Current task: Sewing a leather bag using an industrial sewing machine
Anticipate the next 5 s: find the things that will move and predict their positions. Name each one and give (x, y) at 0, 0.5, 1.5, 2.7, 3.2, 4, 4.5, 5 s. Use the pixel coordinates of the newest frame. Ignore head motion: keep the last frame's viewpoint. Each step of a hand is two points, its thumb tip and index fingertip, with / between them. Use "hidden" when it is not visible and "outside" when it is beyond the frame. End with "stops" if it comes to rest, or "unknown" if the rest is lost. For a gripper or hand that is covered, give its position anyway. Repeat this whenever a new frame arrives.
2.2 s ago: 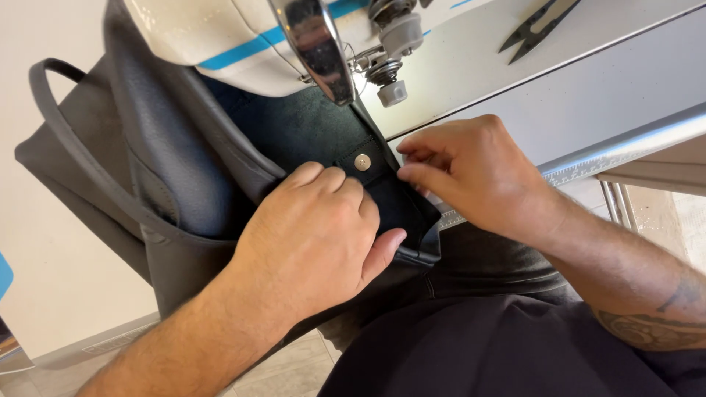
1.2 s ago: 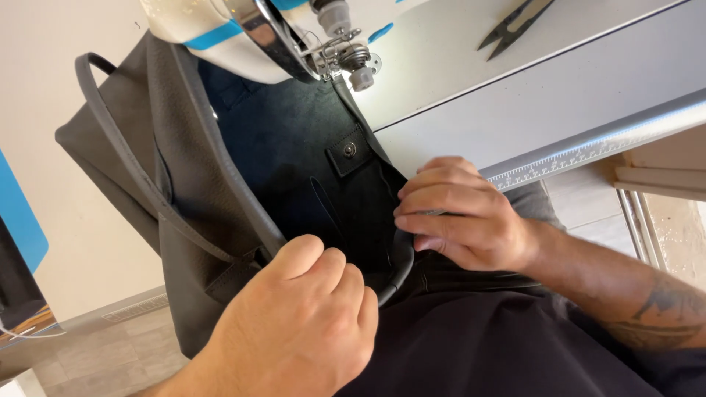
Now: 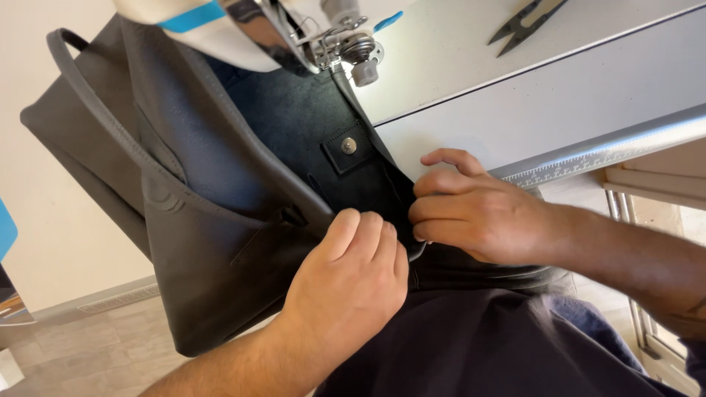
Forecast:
dark leather tote bag: (210, 171) (206, 169) (205, 173) (202, 166) (204, 169) (187, 182) (205, 192) (186, 172)
left hand: (383, 243)/(380, 258) (376, 242)/(382, 203) (372, 210)/(367, 175) (380, 217)/(372, 172) (386, 211)/(379, 165) (390, 228)/(395, 245) (408, 248)/(411, 247) (374, 185)/(377, 193)
right hand: (417, 227)/(422, 234) (394, 156)/(387, 152) (366, 132)/(359, 145) (350, 147)/(355, 142) (360, 135)/(354, 141) (352, 171)/(362, 167) (352, 164)/(362, 166) (379, 186)/(417, 178)

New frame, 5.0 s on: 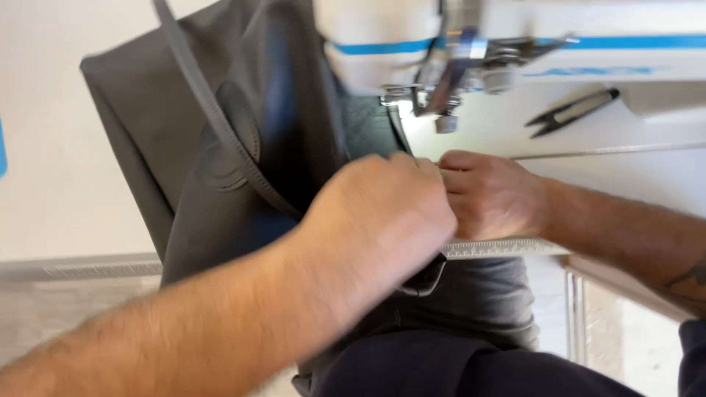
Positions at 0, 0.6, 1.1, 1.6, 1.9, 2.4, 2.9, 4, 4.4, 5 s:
dark leather tote bag: (243, 154) (260, 137) (246, 132) (243, 132) (241, 133) (241, 131) (234, 135) (240, 131) (237, 129) (219, 107)
left hand: (414, 214)/(412, 221) (399, 137)/(413, 135) (391, 136)/(393, 140) (389, 155)/(405, 134) (387, 163)/(402, 134) (365, 184)/(401, 170) (369, 196)/(401, 166) (375, 171)/(377, 166) (354, 188)/(366, 174) (346, 161)/(355, 159)
right hand: (422, 215)/(454, 217) (421, 203)/(426, 198) (416, 200)/(422, 199) (423, 185)/(417, 183) (438, 169)/(420, 160) (446, 167)/(417, 165) (434, 178)/(412, 171) (425, 175)/(408, 172) (428, 171)/(401, 155) (384, 193)/(384, 159)

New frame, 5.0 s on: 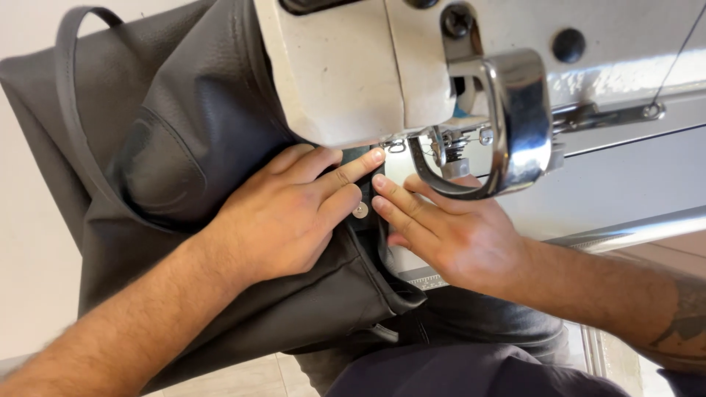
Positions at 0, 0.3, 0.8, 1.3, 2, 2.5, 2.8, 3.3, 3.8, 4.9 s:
left hand: (338, 208)/(348, 201) (327, 214)/(348, 202) (335, 218)/(348, 204) (322, 223)/(336, 206) (324, 219)/(336, 203) (326, 217)/(341, 198) (325, 214)/(340, 198) (325, 213)/(341, 191) (327, 205)/(343, 184) (346, 211)/(358, 198)
right hand: (386, 235)/(380, 201) (391, 233)/(383, 195) (419, 162)/(387, 136) (414, 170)/(371, 150) (416, 166)/(373, 143) (408, 179)/(386, 171) (414, 183)/(387, 173) (413, 183)/(384, 168) (414, 186)/(384, 163) (404, 180)/(402, 176)

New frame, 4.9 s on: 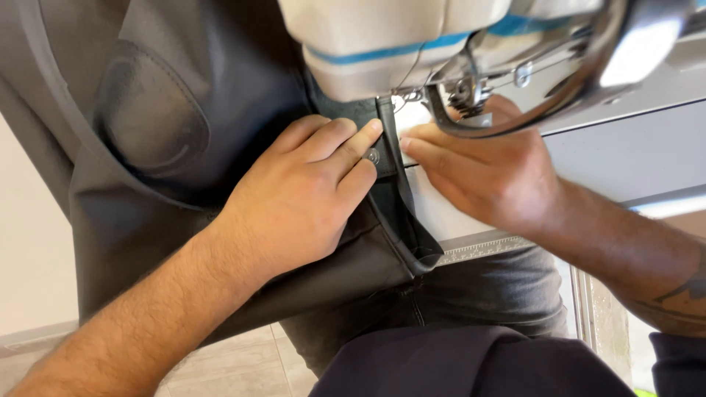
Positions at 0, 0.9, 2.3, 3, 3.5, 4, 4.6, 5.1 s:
dark leather tote bag: (171, 132) (172, 140) (174, 127) (175, 129) (173, 126) (174, 122) (172, 118) (171, 113)
left hand: (346, 183)/(359, 169) (347, 195)/(363, 162) (351, 198)/(376, 161) (355, 190)/(390, 139) (343, 198)/(383, 139) (345, 192)/(383, 135) (338, 184)/(377, 130) (342, 183)/(381, 126)
right hand: (410, 148)/(408, 143) (405, 145)/(397, 160) (432, 177)/(404, 171) (428, 185)/(399, 172) (416, 190)/(395, 167) (414, 190)/(395, 162) (411, 193)/(392, 158) (413, 187)/(390, 155)

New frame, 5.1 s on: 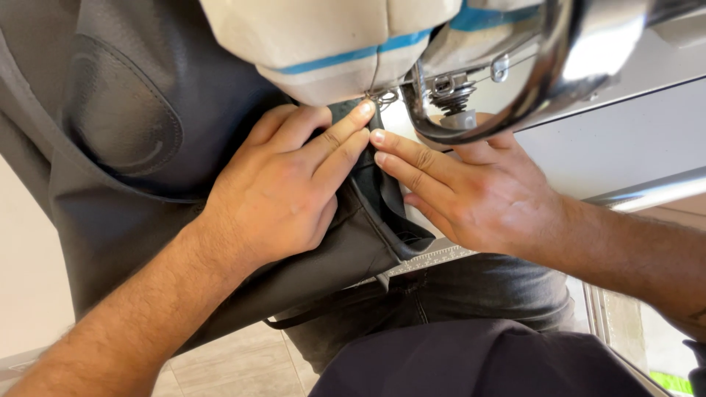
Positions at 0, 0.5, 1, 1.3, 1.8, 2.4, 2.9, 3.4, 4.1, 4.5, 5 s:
dark leather tote bag: (149, 127) (138, 118) (138, 108) (137, 110) (153, 128) (156, 137) (149, 139) (148, 137) (175, 155) (155, 165) (97, 157)
left hand: (331, 187)/(367, 126) (334, 181)/(363, 130) (328, 182)/(363, 124) (349, 191)/(355, 139) (376, 269)/(365, 156) (370, 263)/(361, 150) (367, 259)/(357, 144) (367, 263)/(361, 148) (424, 247)/(405, 251) (397, 285)/(384, 299) (389, 208)/(318, 222)
right hand: (405, 185)/(379, 155) (406, 175)/(379, 149) (405, 171)/(375, 144) (406, 170)/(377, 144) (401, 168)/(376, 139) (405, 165)/(373, 136) (403, 160)/(373, 131) (403, 161)/(374, 132) (402, 148)/(374, 153) (405, 140)/(387, 155) (403, 225)/(390, 233)

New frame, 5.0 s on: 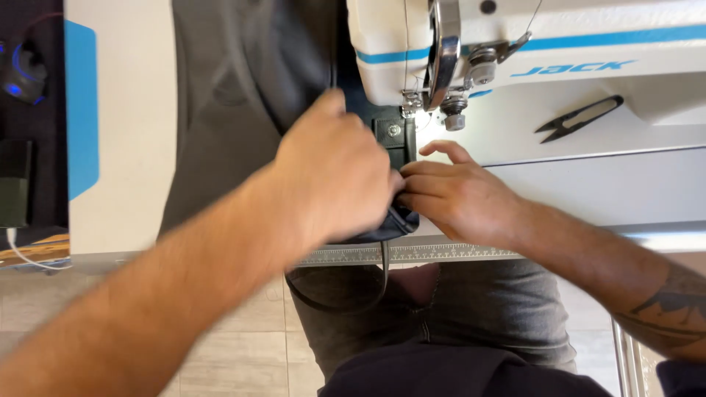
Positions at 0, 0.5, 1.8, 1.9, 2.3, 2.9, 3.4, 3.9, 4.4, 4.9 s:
dark leather tote bag: (254, 110) (280, 73) (270, 119) (269, 124) (270, 130) (277, 122) (275, 114) (264, 113) (261, 101) (261, 85)
left hand: (404, 180)/(356, 188) (342, 170)/(281, 167) (396, 212)/(393, 160) (394, 208)/(393, 155) (399, 214)/(397, 152) (405, 222)/(399, 157) (396, 214)/(392, 155) (383, 207)/(365, 166) (382, 151)/(375, 114) (388, 139)/(384, 131)
right hand: (412, 196)/(402, 204) (411, 192)/(406, 186) (406, 146)/(404, 151) (401, 144)/(404, 151) (410, 150)/(404, 154) (419, 150)/(411, 135) (432, 154)/(401, 140) (426, 149)/(400, 137) (427, 158)/(404, 145) (420, 142)/(402, 129)

